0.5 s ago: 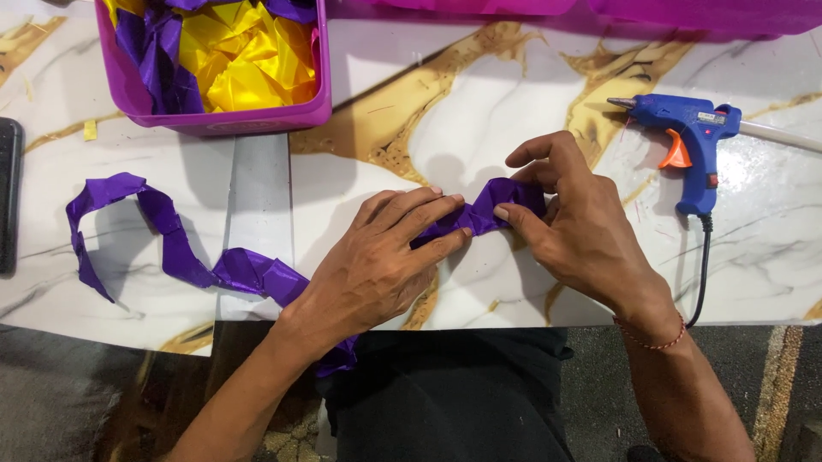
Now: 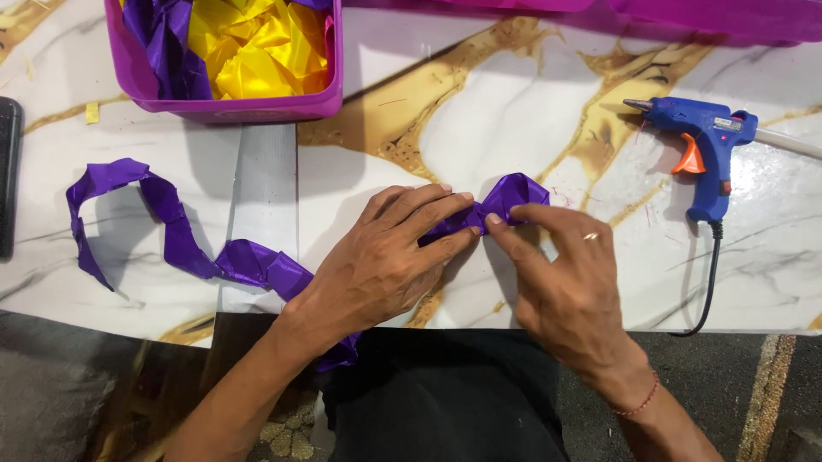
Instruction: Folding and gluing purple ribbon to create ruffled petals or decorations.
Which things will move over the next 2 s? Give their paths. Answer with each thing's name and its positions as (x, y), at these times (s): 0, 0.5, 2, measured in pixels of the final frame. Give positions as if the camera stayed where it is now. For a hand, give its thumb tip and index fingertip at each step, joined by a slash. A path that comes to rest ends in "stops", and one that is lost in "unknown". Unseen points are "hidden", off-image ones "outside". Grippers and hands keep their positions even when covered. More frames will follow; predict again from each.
left hand: (456, 246)/(473, 232) (443, 250)/(475, 233) (446, 249)/(482, 216)
right hand: (511, 254)/(492, 218) (527, 255)/(489, 222) (533, 282)/(493, 225)

